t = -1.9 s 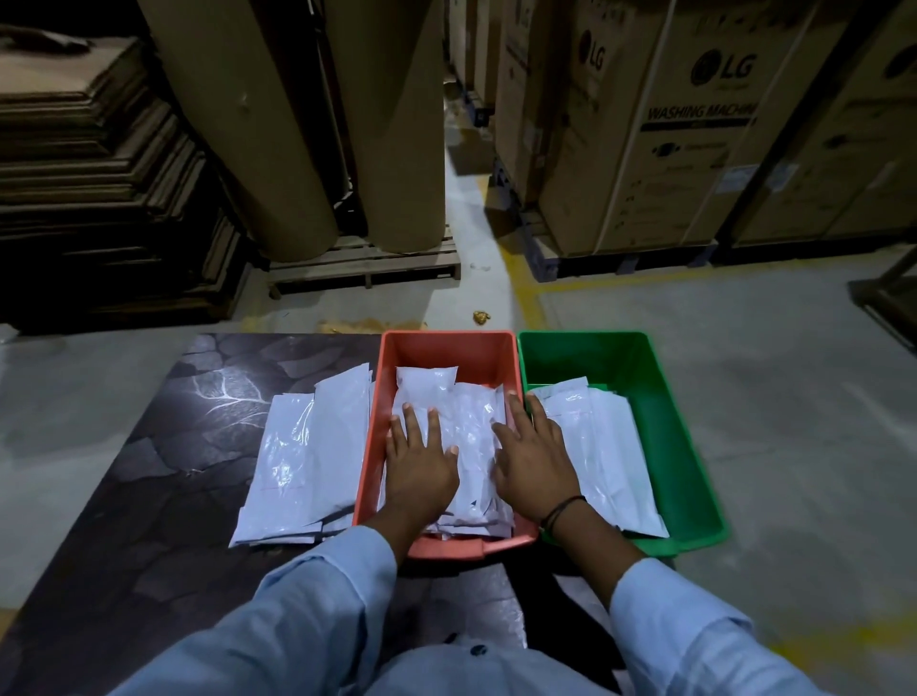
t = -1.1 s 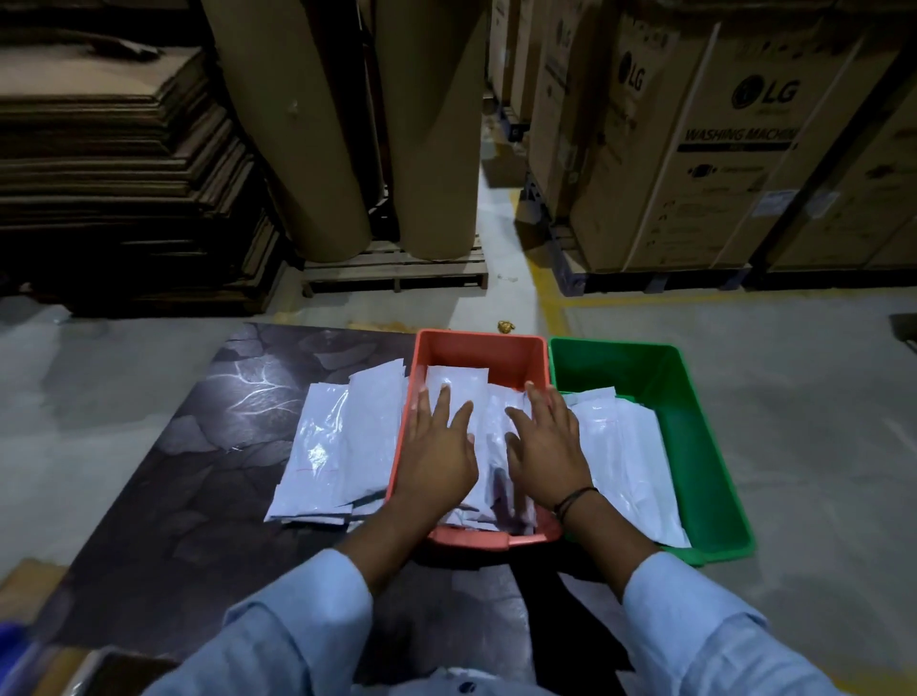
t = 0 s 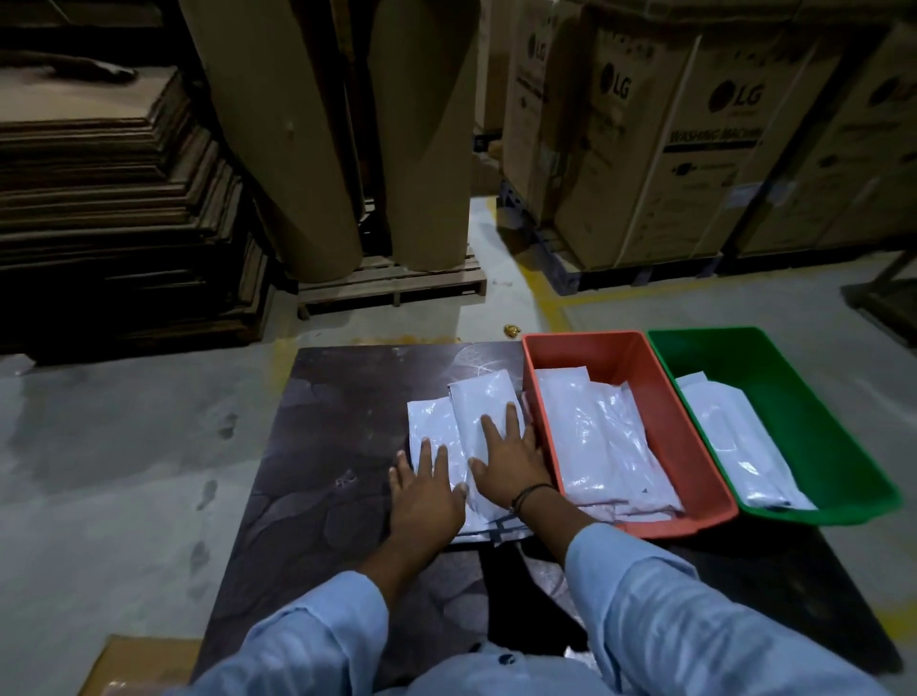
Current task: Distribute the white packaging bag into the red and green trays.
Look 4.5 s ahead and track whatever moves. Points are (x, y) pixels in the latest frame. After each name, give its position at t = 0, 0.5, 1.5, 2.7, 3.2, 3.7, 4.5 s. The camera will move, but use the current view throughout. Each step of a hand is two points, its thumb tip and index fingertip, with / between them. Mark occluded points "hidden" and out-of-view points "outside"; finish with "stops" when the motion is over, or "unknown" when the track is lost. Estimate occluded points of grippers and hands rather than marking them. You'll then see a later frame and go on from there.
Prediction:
white packaging bag: (437, 459) (434, 460) (431, 456) (657, 390) (707, 393) (731, 391) (712, 430)
white packaging bag: (490, 435) (486, 437) (482, 412) (747, 400) (754, 427) (765, 430) (781, 433)
left hand: (459, 479)/(439, 441) (460, 489)/(434, 444) (424, 473)/(418, 432) (635, 416)/(648, 363) (694, 417)/(692, 365) (718, 414)/(713, 361) (746, 448)/(706, 413)
right hand: (471, 462)/(487, 415) (476, 466)/(487, 424) (488, 439)/(484, 397) (742, 421)/(756, 386) (752, 443)/(751, 406) (752, 414)/(751, 408) (789, 419)/(786, 404)

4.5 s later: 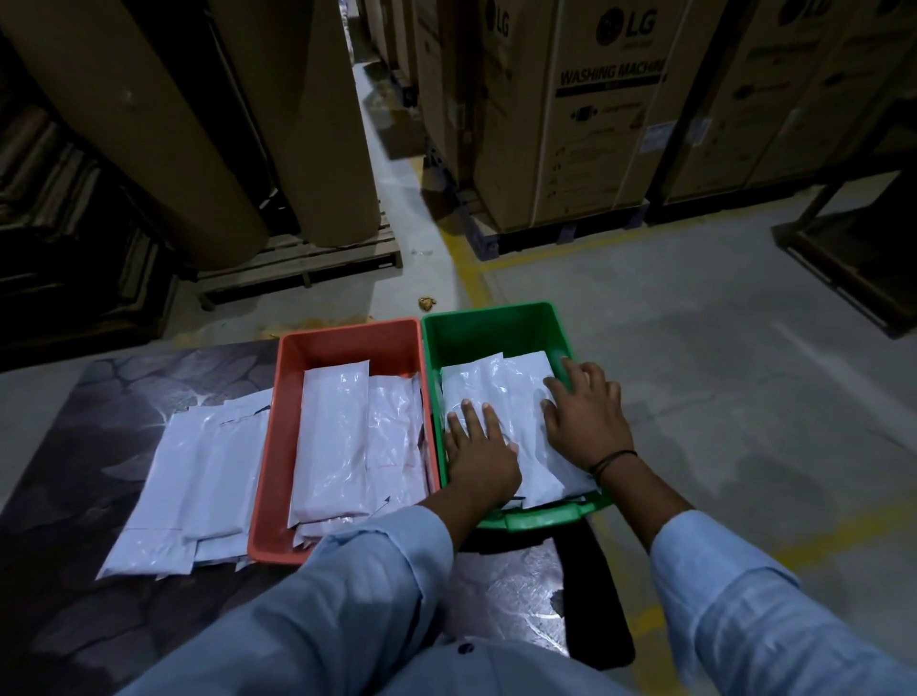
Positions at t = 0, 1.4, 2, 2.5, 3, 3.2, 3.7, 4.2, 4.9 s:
white packaging bag: (158, 492) (158, 492) (158, 492) (158, 492) (165, 486) (162, 487) (120, 453) (180, 413) (239, 408)
white packaging bag: (226, 476) (226, 476) (226, 476) (226, 476) (226, 476) (229, 473) (187, 432) (328, 403) (385, 446)
left hand: (511, 440)/(481, 404) (179, 442)/(189, 416) (167, 504)/(171, 465) (158, 512)/(151, 473) (168, 506)/(148, 461) (148, 509)/(141, 460) (125, 470)/(105, 423) (184, 432)/(164, 389) (256, 419)/(230, 374)
right hand: (552, 406)/(557, 389) (263, 412)/(270, 393) (180, 488)/(218, 451) (182, 501)/(211, 435) (204, 496)/(221, 440) (216, 501)/(228, 444) (164, 444)/(182, 390) (302, 429)/(316, 376) (355, 465)/(360, 415)

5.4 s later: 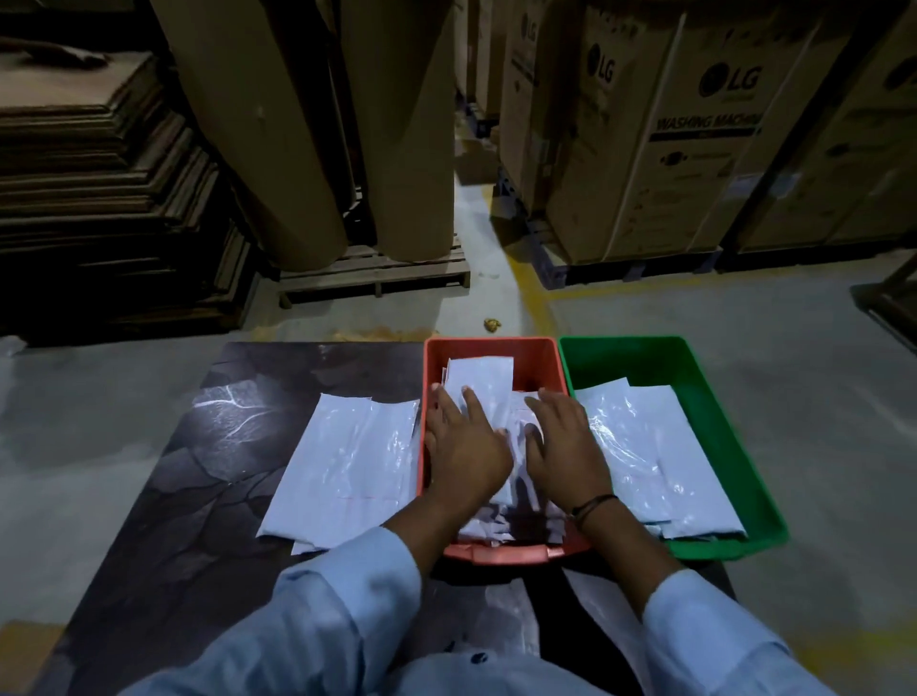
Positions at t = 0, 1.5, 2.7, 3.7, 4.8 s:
white packaging bag: (477, 420) (472, 443) stops
white packaging bag: (308, 466) (308, 466) (308, 466) (296, 450) (523, 406)
white packaging bag: (380, 462) (380, 462) (380, 462) (358, 471) (636, 435)
left hand: (500, 425)/(463, 384) (482, 408)/(477, 376) (318, 480)/(305, 441) (303, 451)/(299, 411) (533, 413)/(524, 365)
right hand: (534, 426)/(533, 402) (546, 453)/(547, 424) (322, 504)/(363, 455) (366, 479)/(341, 425) (642, 451)/(636, 390)

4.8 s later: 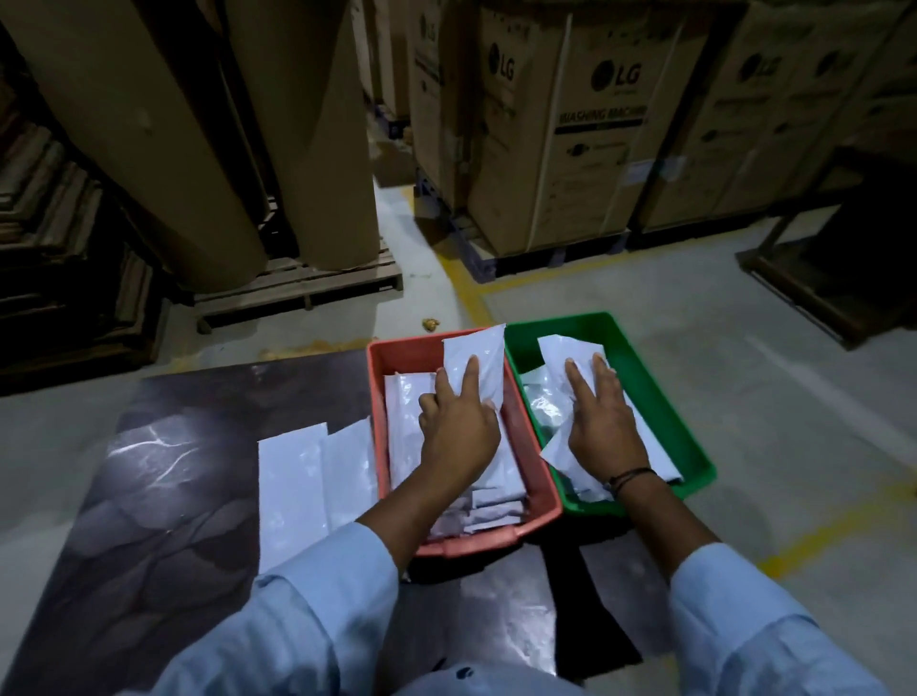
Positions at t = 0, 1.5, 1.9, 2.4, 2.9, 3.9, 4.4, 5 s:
white packaging bag: (474, 395) (567, 415) (565, 422) stops
white packaging bag: (580, 406) (616, 410) stops
white packaging bag: (292, 495) (292, 495) (292, 495) (292, 495) (292, 495) (292, 495) (276, 535) (257, 516)
white packaging bag: (351, 476) (351, 476) (351, 476) (351, 476) (351, 476) (351, 476) (354, 495) (317, 480)
left hand: (484, 401)/(470, 356) (602, 427)/(568, 389) (605, 428)/(570, 392) (559, 409)/(549, 369) (372, 435)/(359, 399) (289, 549)/(264, 538) (304, 545)/(258, 514) (269, 531)/(249, 490)
right hand: (588, 420)/(575, 364) (639, 414)/(624, 382) (637, 417)/(622, 385) (584, 398)/(575, 369) (446, 425)/(440, 395) (306, 537)/(323, 475) (325, 576)/(338, 506) (289, 525)/(296, 466)

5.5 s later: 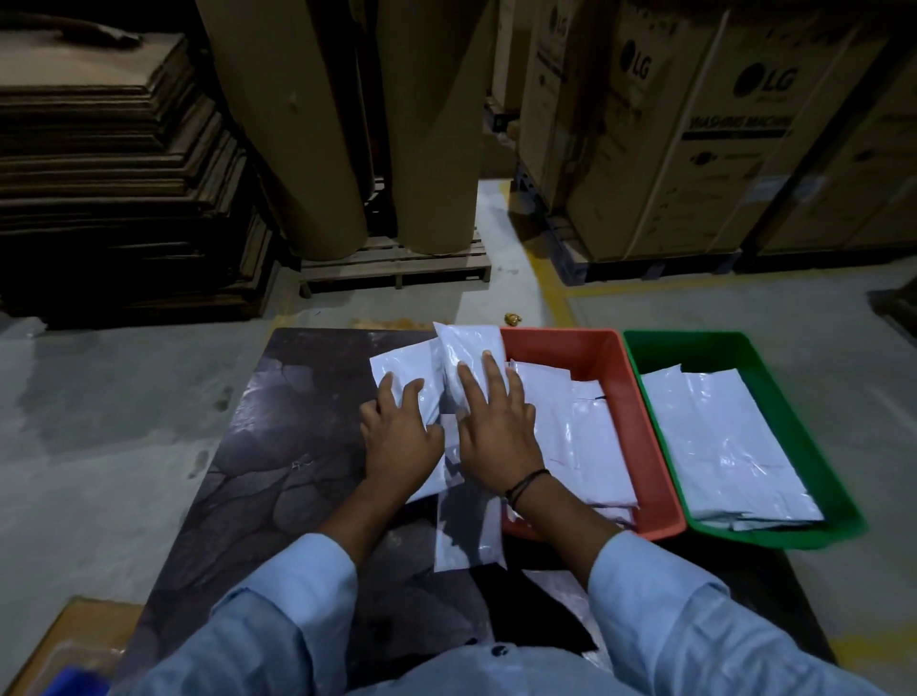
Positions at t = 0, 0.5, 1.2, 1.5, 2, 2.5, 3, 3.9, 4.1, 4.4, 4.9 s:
white packaging bag: (411, 413) (508, 391) (547, 422) stops
white packaging bag: (474, 385) (596, 418) (609, 419) stops
white packaging bag: (467, 499) (467, 499) (467, 499) (467, 499) (467, 499) (467, 499) (458, 483) (424, 399) (487, 379) (621, 393) (757, 436)
left hand: (436, 425)/(422, 382) (531, 411)/(518, 364) (576, 419)/(552, 383) (571, 426)/(539, 399) (567, 416)/(550, 383) (418, 431)/(407, 411) (380, 493)/(372, 465) (381, 405)/(380, 368) (445, 379)/(443, 343) (548, 398)/(554, 361) (645, 422)/(647, 388)
right hand: (467, 417)/(470, 363) (580, 441)/(588, 402) (590, 432)/(588, 413) (585, 441)/(583, 419) (582, 442)/(580, 416) (460, 433)/(455, 399) (425, 518)/(439, 461) (422, 430)/(422, 379) (476, 400)/(481, 355) (607, 420)/(613, 375) (718, 443)/(725, 404)

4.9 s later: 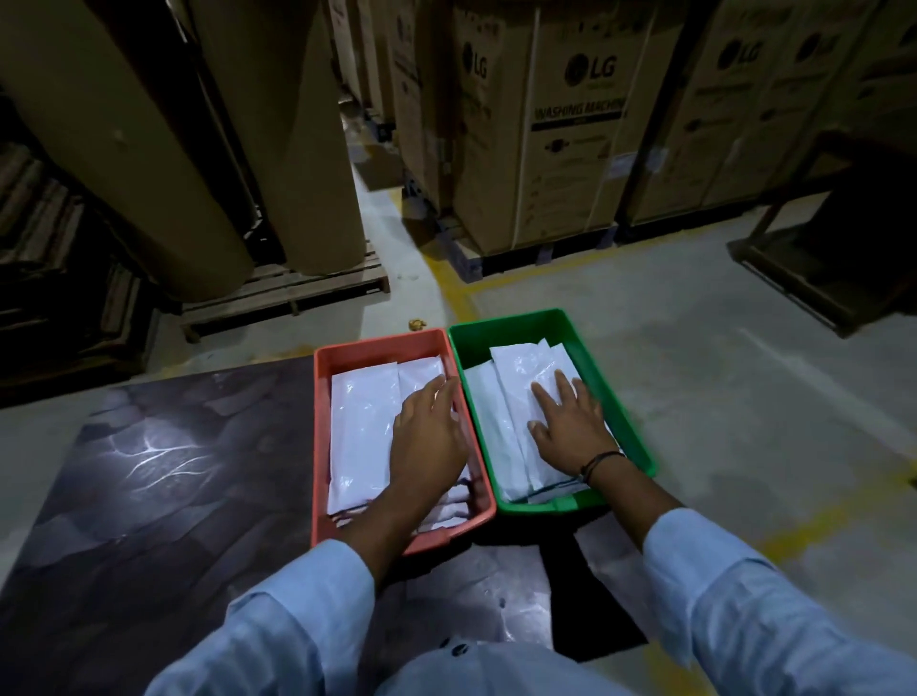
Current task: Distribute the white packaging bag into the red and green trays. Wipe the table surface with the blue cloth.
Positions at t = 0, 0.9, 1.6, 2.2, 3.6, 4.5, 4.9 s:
white packaging bag: (536, 410) (555, 417) (535, 453) (535, 453) (535, 453) hidden hidden
left hand: (449, 417)/(451, 383) (449, 457)/(443, 418) (408, 554)/(422, 498) (380, 578)/(415, 507) (346, 528)/(346, 477) outside outside
right hand: (533, 420)/(540, 381) (524, 429)/(529, 389) (518, 512)/(510, 465) (541, 552)/(505, 483) (461, 491)/(440, 441) outside outside

